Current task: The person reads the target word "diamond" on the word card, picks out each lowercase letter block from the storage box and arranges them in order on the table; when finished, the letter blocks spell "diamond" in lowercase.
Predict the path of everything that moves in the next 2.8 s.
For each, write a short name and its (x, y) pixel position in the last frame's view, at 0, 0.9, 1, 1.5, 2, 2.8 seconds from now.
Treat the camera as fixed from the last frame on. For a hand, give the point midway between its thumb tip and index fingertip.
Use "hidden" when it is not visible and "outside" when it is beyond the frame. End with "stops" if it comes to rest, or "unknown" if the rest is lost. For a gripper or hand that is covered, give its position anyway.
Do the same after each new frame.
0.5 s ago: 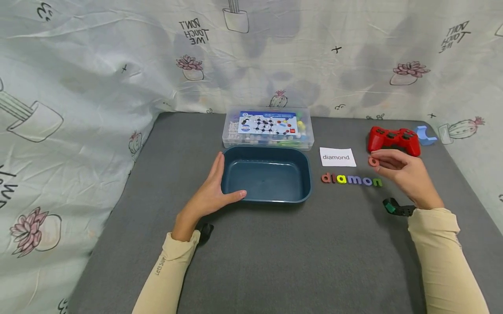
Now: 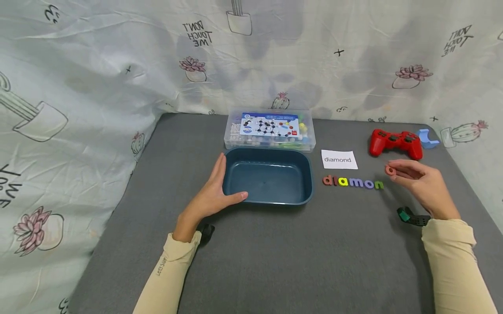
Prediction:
red lowercase letter d block: (391, 170) (400, 179) (399, 180) (394, 185) (392, 184) (389, 186)
right hand: (390, 170) (397, 180) (397, 181) (392, 184) (392, 184) (388, 187)

